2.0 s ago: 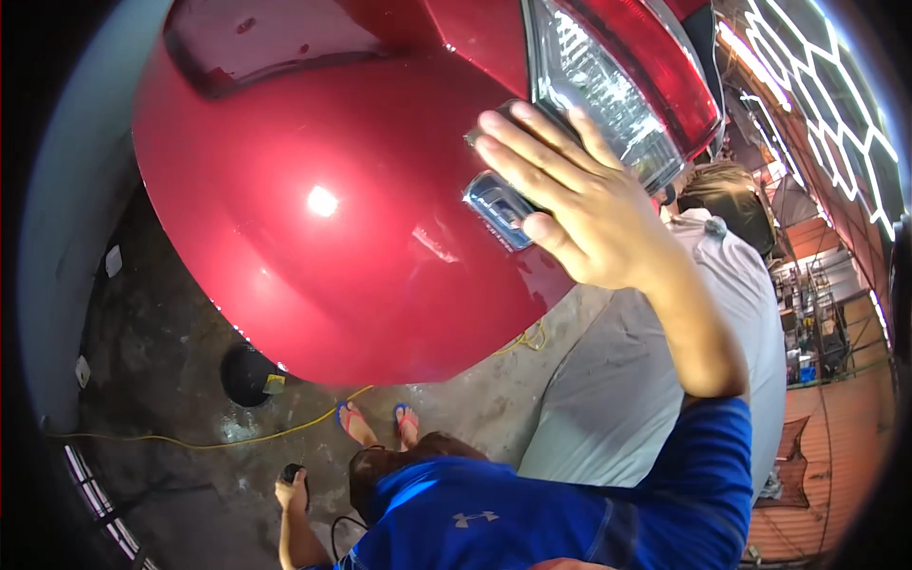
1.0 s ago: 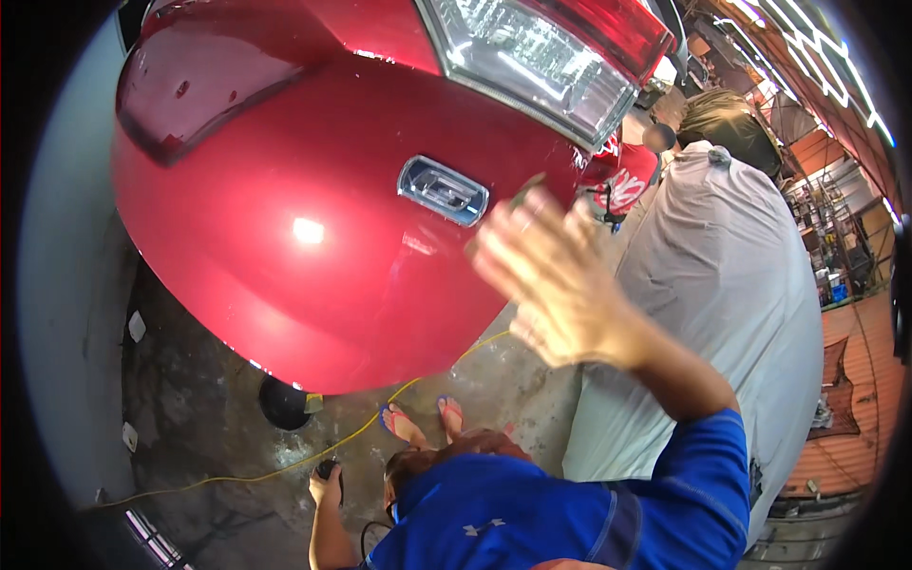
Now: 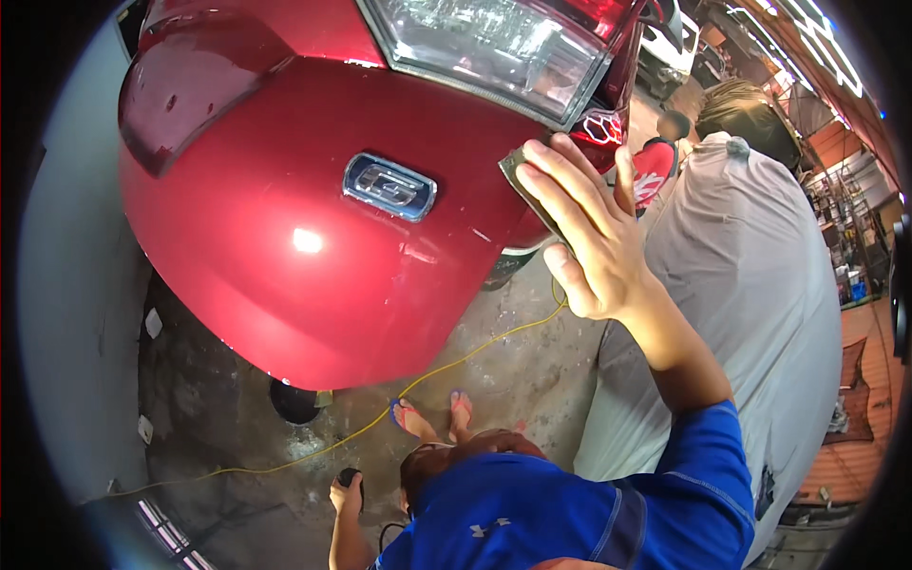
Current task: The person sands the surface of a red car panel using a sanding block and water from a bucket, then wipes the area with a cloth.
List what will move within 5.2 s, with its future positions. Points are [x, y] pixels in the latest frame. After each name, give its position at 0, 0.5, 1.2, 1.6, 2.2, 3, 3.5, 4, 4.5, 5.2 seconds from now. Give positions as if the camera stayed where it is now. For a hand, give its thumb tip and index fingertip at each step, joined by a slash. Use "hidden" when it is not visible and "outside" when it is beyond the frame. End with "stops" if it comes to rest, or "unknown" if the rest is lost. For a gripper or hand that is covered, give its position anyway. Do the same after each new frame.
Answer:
sanding block wrapped in sandpaper: [539, 188] [508, 165] [578, 187] [563, 184] [499, 222] [541, 182] [451, 136] [434, 117] [520, 150] [499, 142]
black cloth: [349, 480] [346, 469] [352, 474] [351, 469] [347, 444] [342, 461] [356, 469] [350, 468] [355, 477] [337, 474]
left hand: [359, 475]/[344, 476] [356, 465]/[344, 469] [359, 470]/[348, 473] [359, 464]/[346, 467] [363, 439]/[345, 442] [354, 456]/[339, 459] [362, 464]/[352, 467] [359, 462]/[351, 466] [362, 472]/[353, 475] [339, 468]/[334, 473]
right hand: [527, 297]/[493, 228] [545, 254]/[491, 174] [608, 250]/[552, 189] [615, 241]/[544, 158] [579, 281]/[539, 196] [573, 249]/[525, 175] [495, 228]/[438, 138] [501, 220]/[430, 143] [529, 233]/[473, 155] [520, 230]/[463, 149]

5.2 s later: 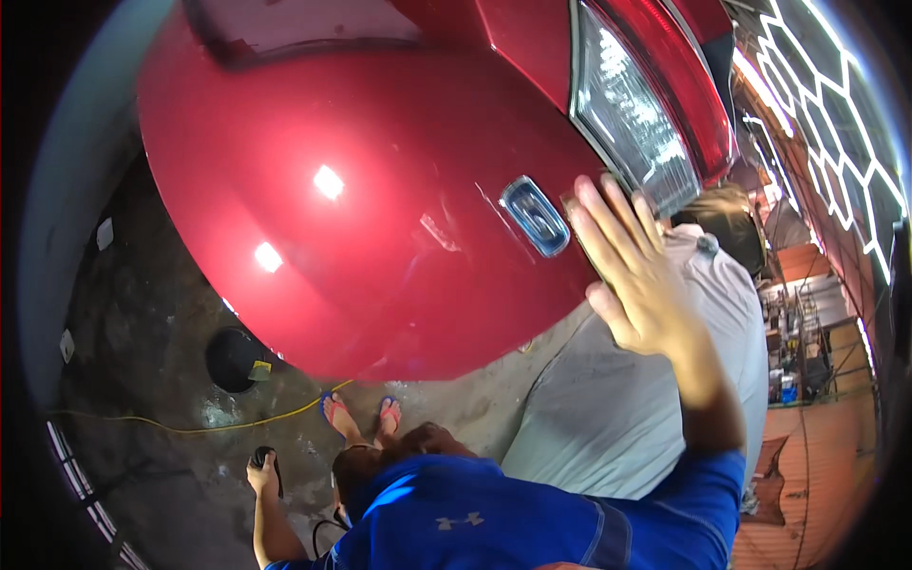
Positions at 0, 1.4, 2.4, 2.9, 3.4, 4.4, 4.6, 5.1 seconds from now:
sanding block wrapped in sandpaper: [593, 211] [532, 369] [555, 321] [587, 229] [459, 174] [370, 254] [369, 289] [407, 150]
black cloth: [264, 459] [519, 266] [555, 366] [374, 361] [322, 277] [276, 167] [378, 138] [417, 51]
left hand: [267, 454]/[259, 457] [609, 302]/[613, 264] [589, 384]/[576, 319] [366, 389]/[328, 330] [380, 305]/[330, 255] [304, 211]/[296, 162] [385, 177]/[416, 136] [449, 93]/[473, 43]
right hand: [580, 285]/[563, 204] [565, 372]/[532, 339] [584, 343]/[559, 306] [576, 272]/[598, 226] [503, 236]/[490, 181] [384, 305]/[389, 250] [345, 332]/[357, 287] [356, 198]/[435, 157]

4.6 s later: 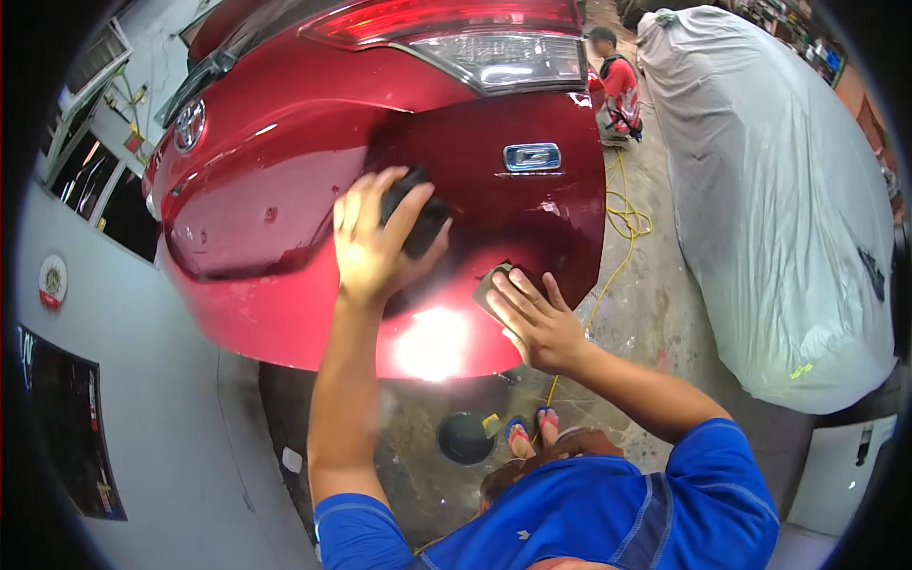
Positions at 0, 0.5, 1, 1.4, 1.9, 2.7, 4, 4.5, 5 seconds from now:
sanding block wrapped in sandpaper: [497, 291] [433, 202] [482, 200] [483, 148] [468, 131] [431, 161] [581, 220] [548, 208] [518, 204]
black cloth: [413, 214] [377, 160] [265, 274] [275, 274] [265, 276] [248, 270] [248, 269] [242, 266] [239, 265]
left hand: [439, 226]/[430, 192] [417, 158]/[394, 126] [288, 272]/[261, 250] [295, 272]/[272, 249] [282, 304]/[274, 260] [264, 298]/[251, 252] [259, 292]/[249, 249] [255, 290]/[244, 248] [262, 287]/[246, 247]
right hand: [509, 329]/[490, 296] [437, 252]/[450, 190] [469, 226]/[492, 171] [454, 209]/[485, 153] [450, 194]/[476, 138] [411, 217]/[432, 157] [546, 263]/[551, 206] [557, 247]/[553, 201] [560, 231]/[551, 192]

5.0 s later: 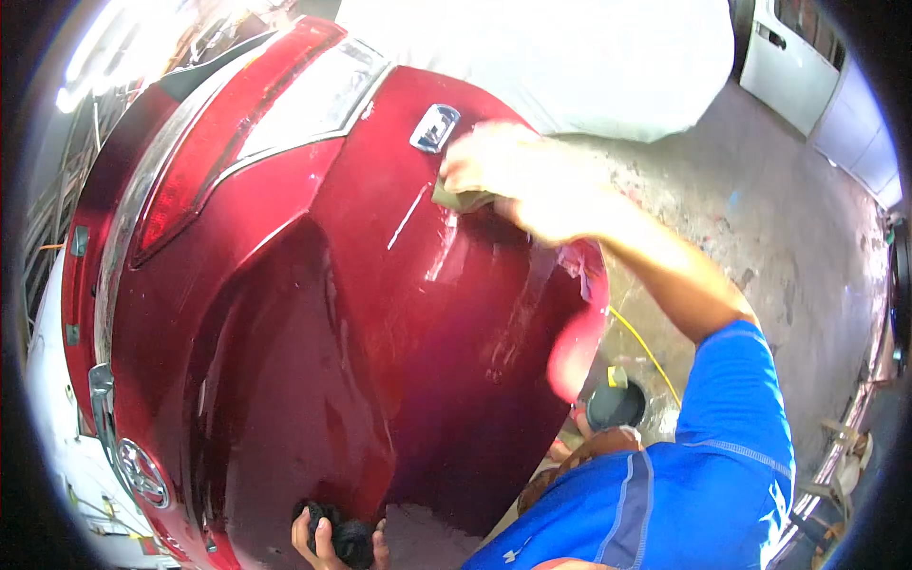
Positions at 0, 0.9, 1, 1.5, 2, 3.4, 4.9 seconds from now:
sanding block wrapped in sandpaper: [465, 191] [427, 252] [438, 216] [439, 400] [578, 222] [485, 303] [373, 262]
black cloth: [339, 536] [343, 535] [344, 534] [402, 440] [497, 250] [403, 426] outside
left hand: [380, 525]/[323, 516] [377, 528]/[320, 516] [377, 532]/[322, 517] [424, 449]/[415, 429] [491, 277]/[504, 238] [425, 424]/[409, 406] [354, 560]/outside
right hand: [515, 165]/[473, 151] [479, 242]/[443, 191] [478, 234]/[454, 178] [467, 415]/[439, 368] [534, 351]/[538, 294] [482, 345]/[489, 277] [366, 321]/[367, 218]

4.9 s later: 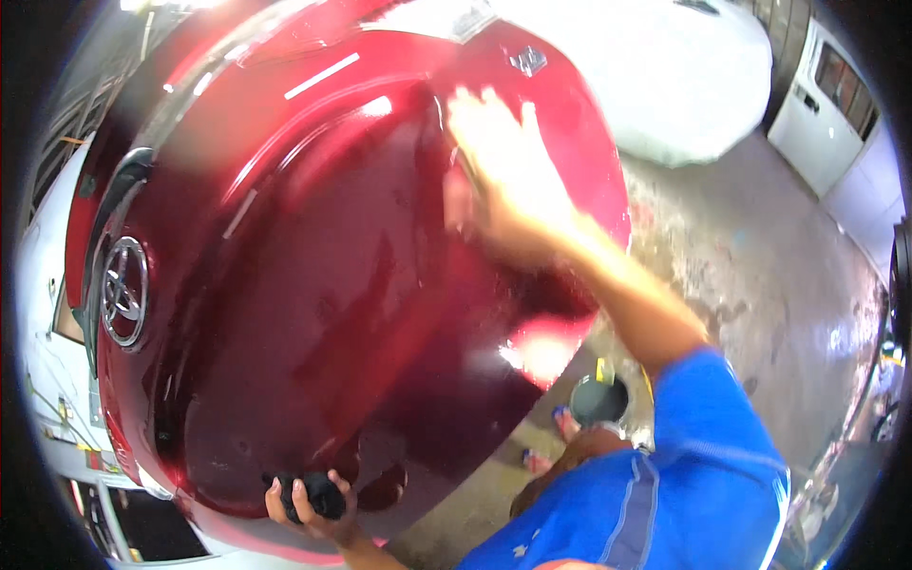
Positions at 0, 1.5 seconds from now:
sanding block wrapped in sandpaper: [462, 131] [532, 244]
black cloth: [311, 496] [449, 290]
left hand: [324, 475]/[295, 484] [465, 306]/[486, 288]
right hand: [445, 169]/[461, 105] [500, 286]/[530, 210]

